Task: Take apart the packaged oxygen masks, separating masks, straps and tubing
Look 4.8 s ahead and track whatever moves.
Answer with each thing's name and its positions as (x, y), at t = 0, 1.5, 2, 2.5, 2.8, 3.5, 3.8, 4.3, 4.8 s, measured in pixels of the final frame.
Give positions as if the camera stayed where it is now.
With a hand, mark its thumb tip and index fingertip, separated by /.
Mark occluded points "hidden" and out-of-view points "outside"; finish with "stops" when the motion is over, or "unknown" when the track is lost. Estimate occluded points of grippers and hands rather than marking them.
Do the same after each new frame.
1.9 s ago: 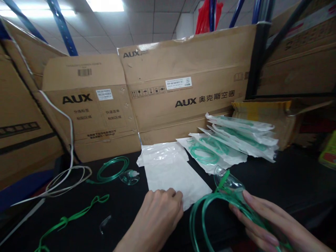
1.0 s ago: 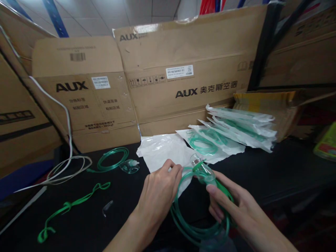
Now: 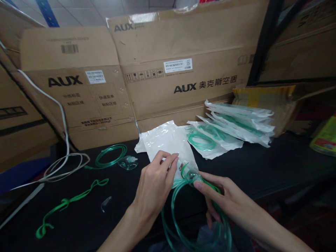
oxygen mask with coiled green tubing: (194, 197) (195, 196) (195, 194) (196, 193) (192, 192) (195, 189) (195, 188) (194, 188) (196, 177)
white packaging pouch: (168, 148) (172, 152) (183, 154) (182, 158) (177, 155) (181, 158) stops
left hand: (176, 161)/(180, 155) (184, 177)/(192, 169) (189, 182)/(198, 172) (190, 182)/(194, 172) (183, 177)/(187, 173) (189, 178)/(194, 176) (187, 177)/(191, 175) (187, 177)/(191, 176) (189, 178)/(193, 177)
right hand: (190, 184)/(183, 175) (192, 177)/(188, 173) (201, 183)/(197, 175) (201, 181)/(193, 173) (208, 180)/(193, 178) (202, 189)/(192, 189) (211, 189)/(202, 185) (203, 200)/(194, 189) (205, 190)/(202, 196)

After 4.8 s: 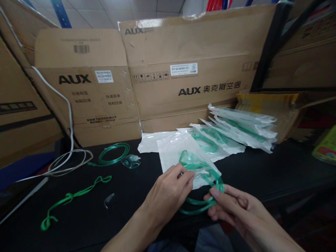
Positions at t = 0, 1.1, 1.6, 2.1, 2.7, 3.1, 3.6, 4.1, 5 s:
oxygen mask with coiled green tubing: (200, 178) (188, 166) (190, 160) (189, 167) (189, 161) (190, 148) (235, 97) (243, 112) (243, 112)
white packaging pouch: (185, 160) (189, 165) (194, 165) (193, 171) (193, 166) (190, 152) (234, 97) (244, 110) (244, 110)
left hand: (193, 179)/(197, 178) (198, 185)/(201, 182) (200, 190)/(204, 186) (172, 160)/(168, 171) (179, 157)/(173, 168) (176, 149)/(175, 164) (186, 166)/(185, 186) (187, 173)/(186, 190) unknown
right hand: (209, 190)/(206, 197) (205, 188)/(198, 186) (205, 202)/(200, 188) (237, 207)/(222, 185) (195, 198)/(189, 164) (222, 168)/(201, 144) (256, 101)/(244, 97) (242, 108)/(241, 93) (151, 152)/(151, 160)

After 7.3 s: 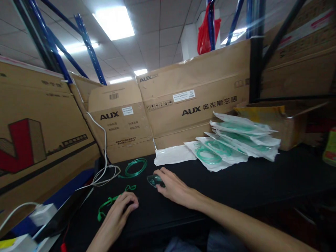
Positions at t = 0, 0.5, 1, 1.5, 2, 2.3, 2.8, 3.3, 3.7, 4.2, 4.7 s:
clear green oxygen mask: (155, 181) (176, 186) (178, 192) (177, 193) (176, 193) (177, 194) (178, 195) (176, 194) (176, 193) (176, 193) (179, 198)
right hand: (158, 186)/(153, 179) (176, 191)/(174, 185) (173, 190)/(171, 188) (174, 191)/(171, 188) (173, 189)/(170, 189) (174, 191)/(169, 188) (175, 196)/(171, 191) (173, 194)/(169, 188) (173, 191)/(171, 188) (174, 200)/(171, 189) (173, 190)/(169, 188)

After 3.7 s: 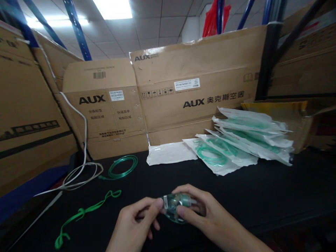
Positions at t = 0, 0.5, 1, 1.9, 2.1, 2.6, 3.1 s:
clear green oxygen mask: (176, 207) (176, 207) (181, 216) (187, 234) (183, 235) (179, 234) (182, 240)
small metal nose clip: (165, 203) (166, 201) (172, 209) (177, 214) (178, 216) (178, 223) (178, 220)
left hand: (163, 200)/(164, 213) (171, 208)/(169, 212) (172, 216)/(172, 226) (178, 220)/(180, 230) (176, 220)/(179, 228) (173, 222)/(178, 210) (179, 228)/(180, 225)
right hand: (175, 211)/(171, 203) (176, 224)/(171, 204) (177, 209)/(169, 203) (174, 223)/(182, 215) (178, 223)/(185, 218) (181, 219)/(186, 216) (179, 235)/(185, 233)

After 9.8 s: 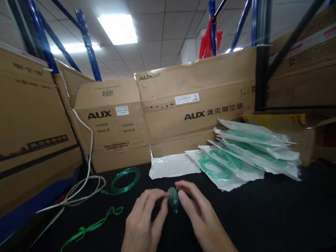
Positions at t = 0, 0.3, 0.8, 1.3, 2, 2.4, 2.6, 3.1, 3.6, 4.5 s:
clear green oxygen mask: (173, 199) (167, 213) (168, 215) (167, 215) (168, 214) (164, 216) (165, 216) (169, 217) (168, 218) (166, 214)
left hand: (164, 207)/(168, 203) (163, 211)/(167, 205) (159, 215)/(164, 215) (161, 217)/(163, 227) (164, 218)/(169, 217) (163, 215)/(164, 215) (162, 212)/(164, 206) (165, 213)/(167, 209) (165, 212)/(168, 209) (162, 204)/(162, 201)
right hand: (179, 196)/(173, 189) (173, 223)/(163, 206) (178, 222)/(167, 210) (180, 223)/(167, 208) (175, 219)/(169, 221) (173, 226)/(162, 208) (173, 222)/(162, 206) (173, 215)/(166, 216) (173, 212)/(167, 218) (172, 210)/(159, 203)

